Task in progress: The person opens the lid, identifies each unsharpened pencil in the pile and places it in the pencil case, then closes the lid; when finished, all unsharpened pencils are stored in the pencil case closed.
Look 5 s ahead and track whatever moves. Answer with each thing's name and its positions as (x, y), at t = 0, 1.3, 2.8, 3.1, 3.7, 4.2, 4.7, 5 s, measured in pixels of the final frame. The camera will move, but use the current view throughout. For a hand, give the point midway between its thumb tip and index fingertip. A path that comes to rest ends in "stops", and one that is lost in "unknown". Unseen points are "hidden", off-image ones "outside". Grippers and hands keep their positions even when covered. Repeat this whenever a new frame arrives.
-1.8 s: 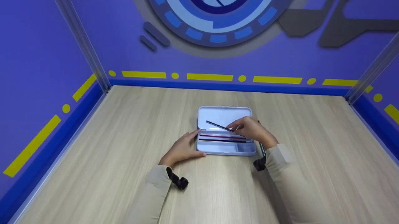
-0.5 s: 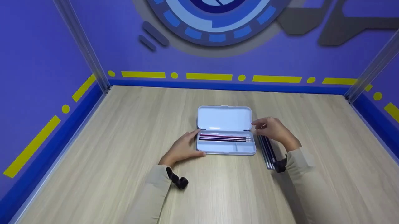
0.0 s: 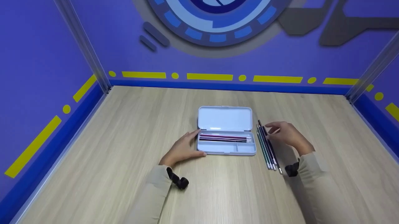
dark unsharpened pencil with white lettering: (272, 150) (274, 145) (269, 133) (266, 129) (251, 123) (238, 124) (229, 128) (228, 131)
right hand: (268, 134) (272, 142) (270, 133) (266, 129) (253, 125) (239, 126) (231, 131) (229, 133)

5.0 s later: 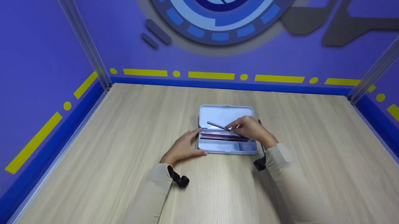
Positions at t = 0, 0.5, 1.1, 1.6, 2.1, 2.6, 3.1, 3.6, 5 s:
dark striped unsharpened pencil: (268, 142) (268, 142) (268, 142) (268, 142) (268, 142) (269, 141) (273, 140) (272, 138) (254, 118)
right hand: (231, 132) (233, 134) (250, 133) (263, 134) (268, 138) (269, 140) (271, 140) (272, 138) (257, 122)

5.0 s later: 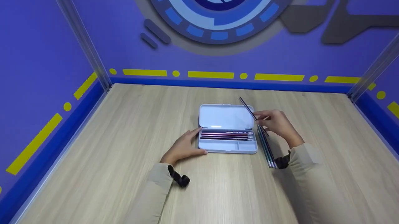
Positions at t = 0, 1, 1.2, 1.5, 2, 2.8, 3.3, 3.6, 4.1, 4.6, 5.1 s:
dark striped unsharpened pencil: (254, 117) (233, 124) (231, 125) (229, 128) (226, 133) stops
right hand: (257, 121) (236, 127) (234, 129) (232, 131) (233, 132) (240, 118) (238, 110) (237, 109) (237, 109) (239, 111) (240, 119)

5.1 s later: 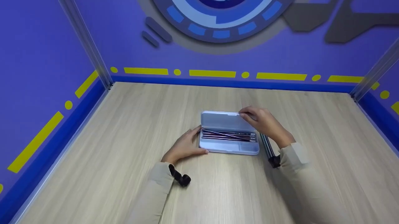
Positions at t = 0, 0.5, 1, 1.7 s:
right hand: (241, 118) (239, 130) (237, 144) (236, 150)

